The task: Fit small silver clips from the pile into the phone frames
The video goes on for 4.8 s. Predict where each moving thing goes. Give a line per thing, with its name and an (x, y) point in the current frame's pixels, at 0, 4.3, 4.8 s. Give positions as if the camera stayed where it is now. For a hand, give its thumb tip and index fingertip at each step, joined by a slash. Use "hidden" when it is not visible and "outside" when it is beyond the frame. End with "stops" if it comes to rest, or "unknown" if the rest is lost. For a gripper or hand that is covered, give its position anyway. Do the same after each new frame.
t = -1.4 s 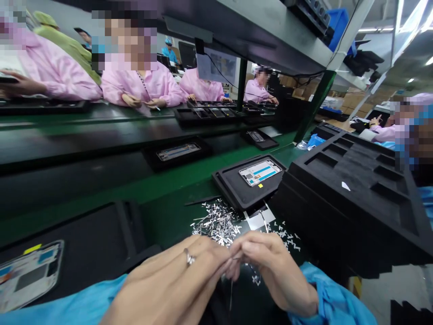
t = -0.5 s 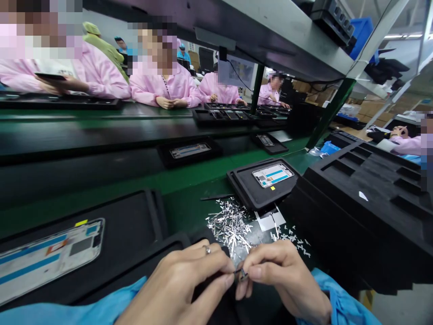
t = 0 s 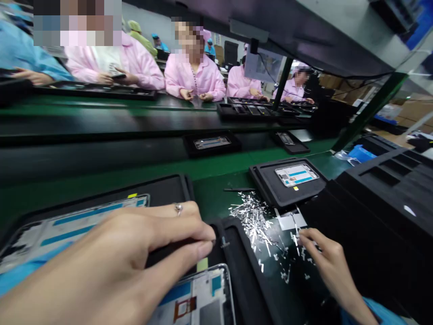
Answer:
left hand: (200, 250)/(203, 246) (155, 271)/(150, 270) (54, 284)/(91, 277)

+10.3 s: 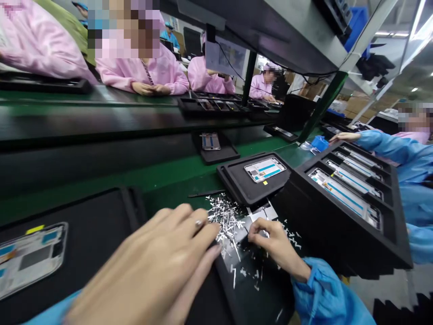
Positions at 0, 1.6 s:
thin silver strip: (246, 231) (267, 238)
left hand: (205, 245)/(215, 237) (262, 237)/(265, 246)
right hand: (245, 231)/(252, 240) (272, 232)/(271, 246)

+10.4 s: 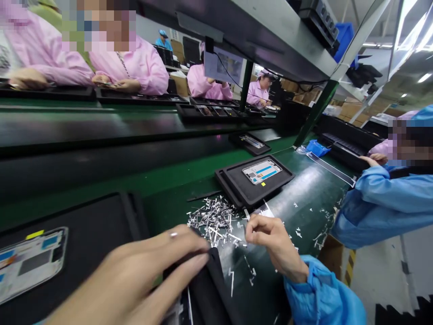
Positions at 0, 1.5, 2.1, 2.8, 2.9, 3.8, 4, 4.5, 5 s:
thin silver strip: (247, 218) (246, 249) (152, 283) (159, 287) (160, 286) hidden hidden hidden hidden
right hand: (245, 232)/(249, 241) (247, 244)/(247, 259) (251, 232)/(251, 243) (180, 318)/outside (177, 317)/outside (173, 319)/outside (174, 321)/outside (169, 320)/outside outside/(168, 322)

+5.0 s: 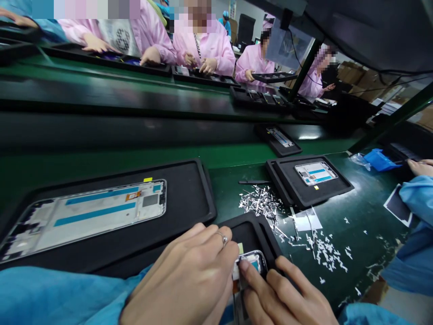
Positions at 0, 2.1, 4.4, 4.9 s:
left hand: (231, 268)/(231, 257) (203, 255)/(211, 281) unknown
right hand: (265, 304)/(246, 291) (255, 293)/(235, 285) (288, 211)/(281, 214) (290, 240)/(291, 244)

